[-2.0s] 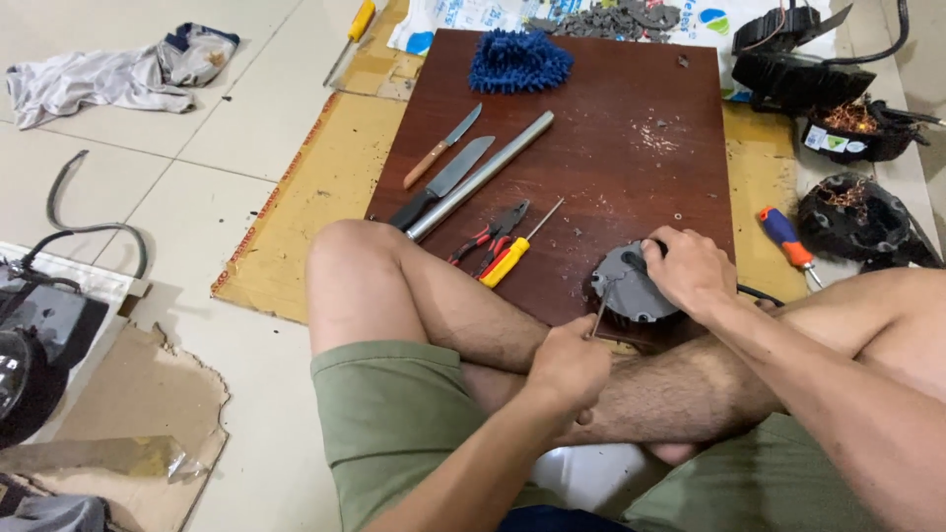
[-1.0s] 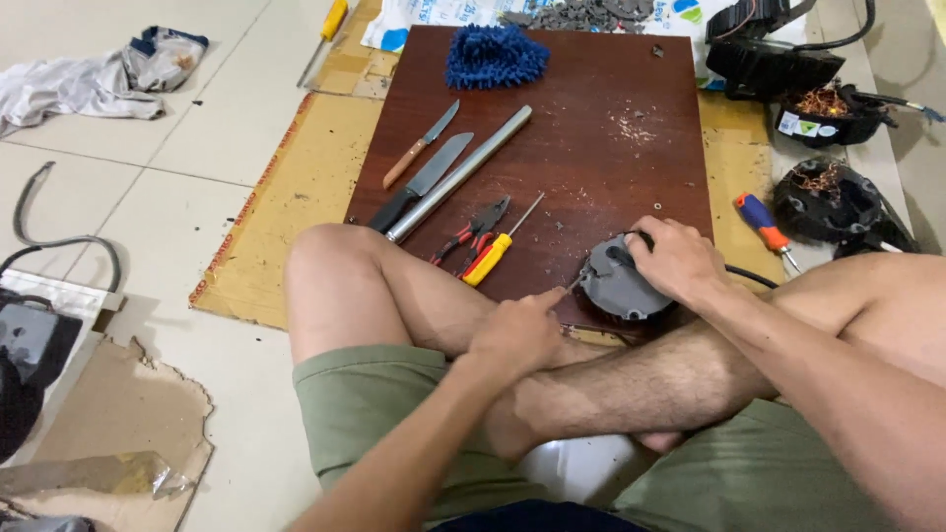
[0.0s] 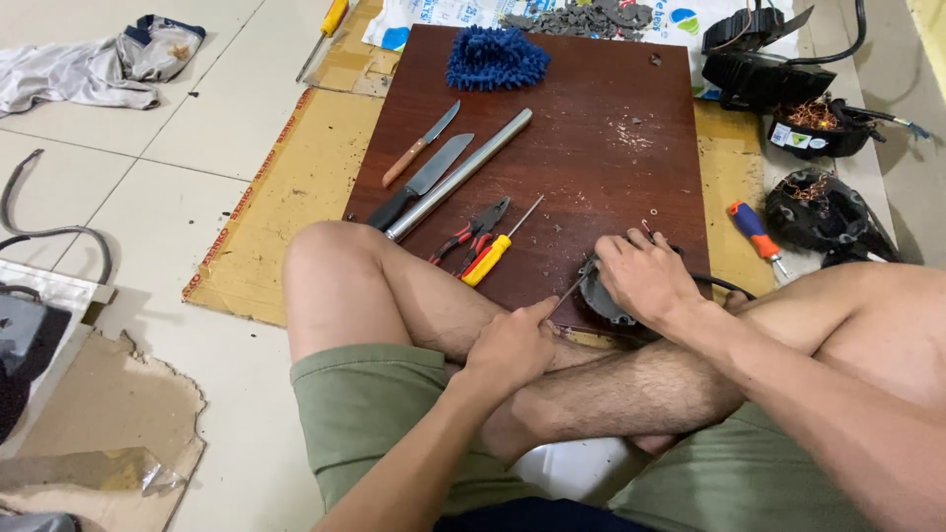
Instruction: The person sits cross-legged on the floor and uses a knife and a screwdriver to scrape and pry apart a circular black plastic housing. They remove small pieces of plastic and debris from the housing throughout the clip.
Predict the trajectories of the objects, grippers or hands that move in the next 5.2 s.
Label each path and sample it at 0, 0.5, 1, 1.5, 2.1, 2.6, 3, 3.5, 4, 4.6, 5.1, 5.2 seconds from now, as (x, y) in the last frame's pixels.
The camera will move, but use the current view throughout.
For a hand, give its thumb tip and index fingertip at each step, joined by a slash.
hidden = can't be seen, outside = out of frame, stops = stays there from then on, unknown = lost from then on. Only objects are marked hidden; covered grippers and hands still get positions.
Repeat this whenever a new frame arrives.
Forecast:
round black housing with gray plastic top: (622, 290) (620, 288) (620, 288) (623, 286) (625, 281) (635, 273) (627, 289) (622, 301) (621, 302) (630, 295) stops
thin metal-shaft screwdriver: (559, 303) (558, 301) (549, 305) (562, 313) (570, 298) (577, 296) (567, 294) (570, 316) (567, 320) (573, 303) stops
angular gray plastic fragment: hidden (608, 233) (659, 128) stops
left hand: (543, 326)/(556, 304) (540, 325)/(556, 303) (544, 333)/(549, 303) (539, 339)/(545, 345) (551, 331)/(552, 337) (559, 356)/(564, 309) (552, 315)/(556, 313) (561, 345)/(562, 331) (548, 367)/(555, 323) (562, 359)/(561, 306) (566, 327)/(576, 303) (561, 328)/(572, 303)
right hand: (604, 260)/(614, 254) (618, 233)/(627, 233) (593, 237)/(632, 198) (598, 310)/(618, 241) (609, 303)/(620, 238) (616, 285)/(640, 237) (606, 302)/(628, 248) (604, 319)/(616, 261) (615, 318)/(619, 260) (618, 309)/(628, 253) (614, 286)/(636, 248) (605, 281)/(636, 233)

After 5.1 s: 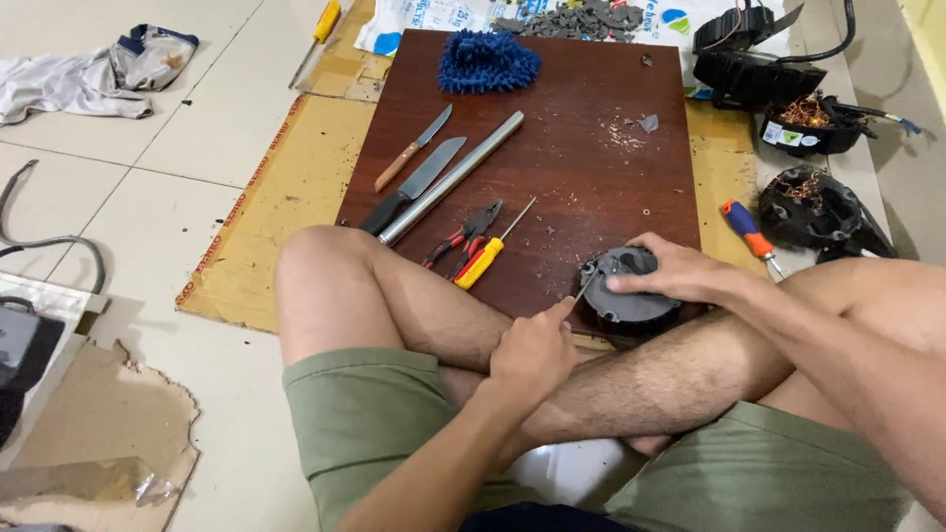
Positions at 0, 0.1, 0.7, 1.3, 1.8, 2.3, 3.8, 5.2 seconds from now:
thin metal-shaft screwdriver: (575, 299) (572, 302) (559, 322) (562, 307) (568, 311) (574, 315) (569, 324) hidden
small gray plastic chip: hidden hidden (668, 182) (629, 221) stops
left hand: (561, 330)/(570, 306) (556, 330)/(566, 306) (552, 349)/(559, 320) (549, 323)/(557, 323) (576, 329)/(575, 327) (560, 347)/(569, 325) (558, 344)/(566, 337) (569, 339)/(556, 333)
right hand: (608, 289)/(628, 251) (598, 283)/(628, 236) (636, 195)/(667, 182) (603, 318)/(615, 252) (609, 318)/(617, 253) (591, 282)/(618, 244) (638, 213)/(640, 217) (615, 313)/(629, 257)

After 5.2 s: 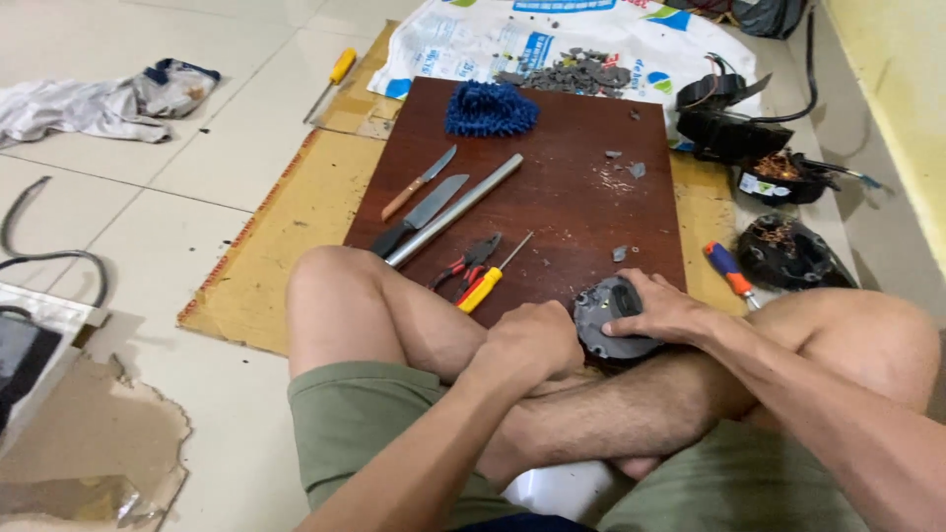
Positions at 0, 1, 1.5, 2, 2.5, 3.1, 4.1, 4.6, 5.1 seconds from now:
thin metal-shaft screwdriver: hidden hidden (591, 318) (565, 314) (573, 327) (583, 347) (571, 352) (592, 332) (561, 331)
left hand: (562, 350)/(549, 344) (568, 335)/(564, 328) (577, 357)/(580, 329) (550, 332)/(544, 329) (565, 362)/(567, 344) (586, 368)/(582, 346) (582, 376)/(576, 344) (606, 372)/(594, 326) (554, 364)/(566, 328)
right hand: (606, 330)/(620, 277) (605, 319)/(621, 266) (607, 306)/(626, 267) (607, 308)/(618, 266) (614, 308)/(617, 266) (614, 303)/(620, 266) (597, 309)/(606, 276) (609, 306)/(618, 268) (598, 301)/(618, 278)

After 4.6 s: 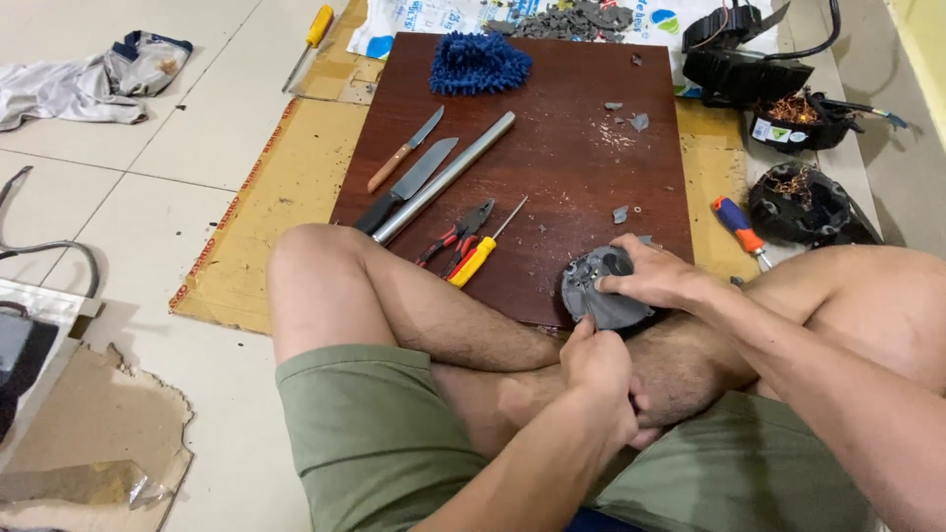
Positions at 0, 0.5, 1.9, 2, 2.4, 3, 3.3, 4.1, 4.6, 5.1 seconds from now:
thin metal-shaft screwdriver: (587, 316) (556, 316) (556, 287) (554, 288) (546, 297) (543, 305) stops
oval gray plastic fragment: hidden (543, 216) (470, 184) stops
small dark gray plastic chunk: hidden hidden hidden hidden hidden hidden (624, 186) (641, 216) (570, 144) (513, 141)
left hand: (601, 357)/(589, 309) (549, 350)/(561, 313) (524, 325)/(549, 291) (525, 326)/(545, 291) (523, 330)/(540, 302) (528, 331)/(531, 316) (527, 335)/(522, 324) stops
right hand: (607, 287)/(616, 246) (595, 282)/(617, 257) (599, 278)/(612, 244) (595, 279)/(610, 244) (574, 286)/(593, 269) (597, 226)/(599, 219) (617, 198)/(612, 192) (636, 210)/(638, 208) (652, 159)/(663, 141) (609, 251)/(651, 237)

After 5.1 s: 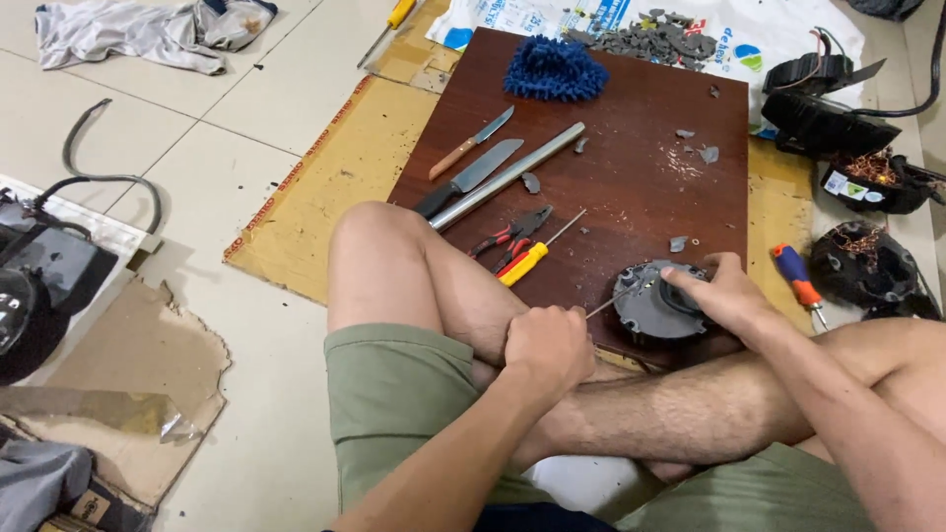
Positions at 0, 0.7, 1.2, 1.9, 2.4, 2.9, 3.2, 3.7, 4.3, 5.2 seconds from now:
round black housing with gray plastic top: (662, 303) (665, 300) (674, 302) (676, 301) (677, 301) (675, 304) (676, 282) (672, 273) (676, 287) (685, 302)
thin metal-shaft screwdriver: (594, 312) (596, 311) (596, 314) (599, 312) (594, 323) (598, 317) (596, 320) (607, 312) (617, 322) (639, 317)
left hand: (579, 340)/(566, 331) (581, 345)/(566, 331) (582, 342)/(562, 335) (580, 348)/(569, 331) (577, 351)/(567, 339) (583, 338)/(569, 340) (578, 347)/(568, 344) (598, 343)/(602, 324) (591, 341)/(606, 335) (628, 347)/(621, 341)
right hand: (667, 268)/(711, 262) (662, 294)/(704, 255) (667, 289)/(726, 286) (646, 286)/(679, 253) (643, 296)/(651, 247) (668, 301)/(724, 279) (671, 270)/(733, 249) (665, 273)/(725, 266) (650, 229)/(671, 189) (667, 269)/(677, 257)

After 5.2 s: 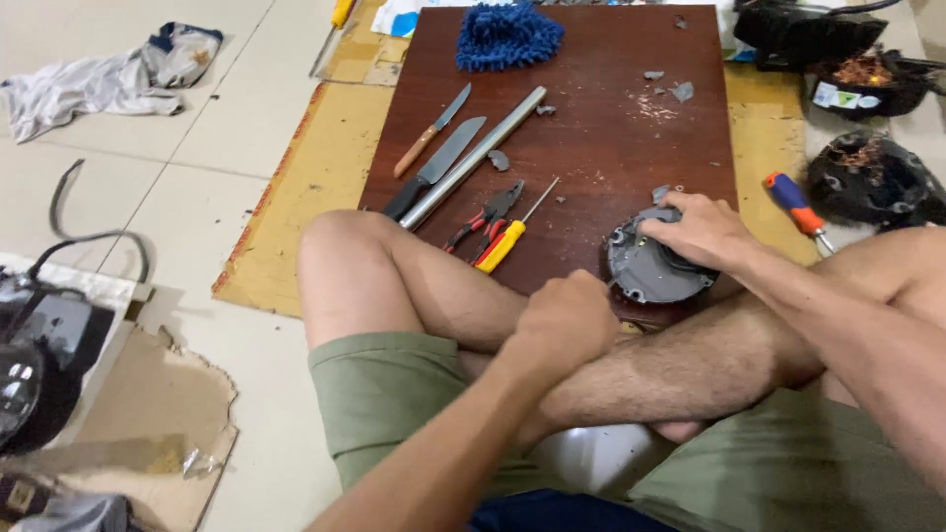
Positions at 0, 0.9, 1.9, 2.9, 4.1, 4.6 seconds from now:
round black housing with gray plastic top: (659, 260) (658, 258) (662, 254) (646, 281) (636, 280) (635, 281)
thin metal-shaft screwdriver: (609, 285) (602, 282) (608, 285) (583, 300) stops
left hand: (600, 318)/(597, 312) (575, 309)/(581, 311) (602, 343)/(599, 299) (560, 330)/(581, 308) (565, 326)/(580, 307) (559, 323)/(572, 314)
right hand: (640, 229)/(652, 214) (660, 224)/(673, 215) (658, 223)/(667, 222) (629, 232)/(653, 215) (630, 218)/(639, 222) (624, 225)/(644, 261)

